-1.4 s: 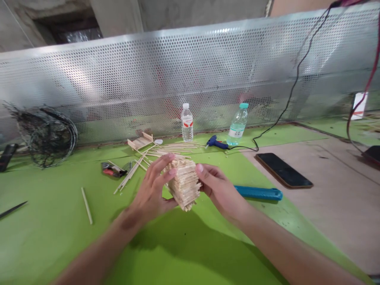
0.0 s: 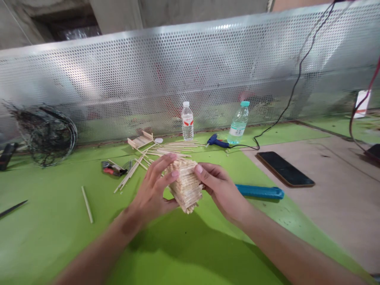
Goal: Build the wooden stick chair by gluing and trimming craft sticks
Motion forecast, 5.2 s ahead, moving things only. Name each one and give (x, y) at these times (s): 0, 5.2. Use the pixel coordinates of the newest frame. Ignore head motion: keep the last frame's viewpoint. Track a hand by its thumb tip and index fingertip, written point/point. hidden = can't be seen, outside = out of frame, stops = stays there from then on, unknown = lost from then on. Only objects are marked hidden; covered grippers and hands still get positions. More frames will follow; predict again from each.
left hand: (187, 196)/(178, 169) (186, 193)/(173, 187)
right hand: (196, 165)/(190, 173) (196, 178)/(191, 186)

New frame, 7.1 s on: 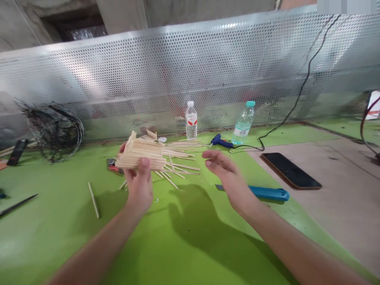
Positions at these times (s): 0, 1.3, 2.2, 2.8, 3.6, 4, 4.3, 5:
wooden stick chair frame with long legs: hidden (170, 153) (191, 166) (198, 173) (195, 183) (196, 183) (196, 183) (190, 174)
right hand: (205, 161)/(204, 156) (210, 158)/(207, 158) (227, 145)/(227, 144) (223, 148)/(226, 150) (209, 162)/(213, 155) (211, 173)/(202, 155) (211, 172)/(200, 157) (207, 165)/(198, 151)

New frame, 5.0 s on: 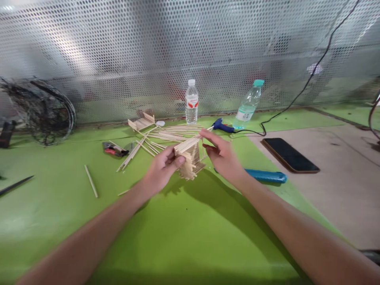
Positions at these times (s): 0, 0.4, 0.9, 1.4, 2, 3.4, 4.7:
wooden stick chair frame with long legs: (189, 157) (186, 155) (180, 153) (180, 146) (177, 150) (175, 151) (195, 159)
left hand: (185, 158)/(186, 146) (175, 148)/(178, 149) (175, 148)/(176, 142) (181, 156)/(171, 133) (178, 152)/(182, 143) (165, 151)/(165, 144) (175, 153)/(186, 149)
right hand: (207, 148)/(198, 134) (202, 147)/(196, 143) (189, 163)/(187, 165) (188, 161)/(186, 159) (198, 150)/(196, 162) (184, 166)/(190, 174) (200, 153)/(203, 147)

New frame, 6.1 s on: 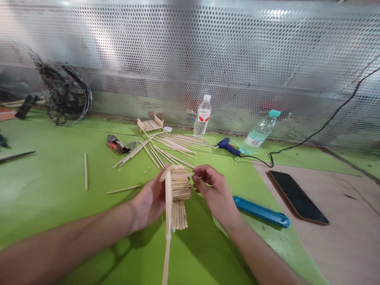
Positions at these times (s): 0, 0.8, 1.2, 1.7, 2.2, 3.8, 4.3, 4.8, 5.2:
wooden stick chair frame with long legs: (178, 192) (176, 190) (187, 202) (177, 200) (183, 179) hidden (196, 171) (196, 174) (205, 176)
red-handled pruning shears: (119, 145) (119, 145) (119, 145) (119, 145) (124, 149) (129, 145) (131, 127) (173, 159) (177, 165)
left hand: (168, 166)/(184, 173) (164, 165)/(178, 172) (172, 168)/(184, 177) (169, 162)/(179, 173) (129, 135)/(126, 129) (127, 144)/(126, 143) (138, 132)/(139, 143) (177, 163)/(175, 173) (181, 166)/(184, 173)
right hand: (193, 175)/(193, 174) (190, 182)/(190, 176) (191, 179)/(186, 179) (186, 180)/(184, 185) (190, 174)/(191, 177) unknown

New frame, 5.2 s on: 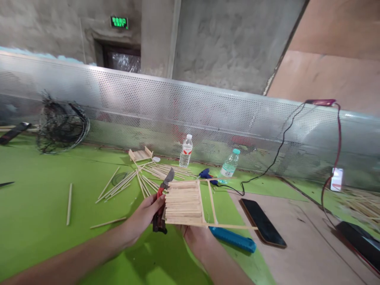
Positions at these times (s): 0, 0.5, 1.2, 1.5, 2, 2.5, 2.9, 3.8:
wooden stick chair frame with long legs: (185, 203) (181, 210) (172, 197) (172, 199) (164, 207) (161, 209) stops
red-handled pruning shears: (162, 194) (166, 190) (141, 179) (133, 174) (146, 173) (146, 181) (161, 185) (173, 196)
left hand: (165, 195)/(168, 201) (167, 219)/(171, 203) (151, 184)/(149, 181) (143, 180)/(141, 175) (160, 193)/(152, 190) (161, 194)/(155, 194) (170, 209)/(164, 207) (171, 215)/(170, 214)
right hand: (181, 199)/(175, 197) (182, 207)/(173, 201) (184, 194)/(182, 194) (183, 194)/(182, 193) (175, 201)/(174, 190) (170, 210)/(170, 203) (180, 197)/(174, 193) (176, 198)/(174, 204)

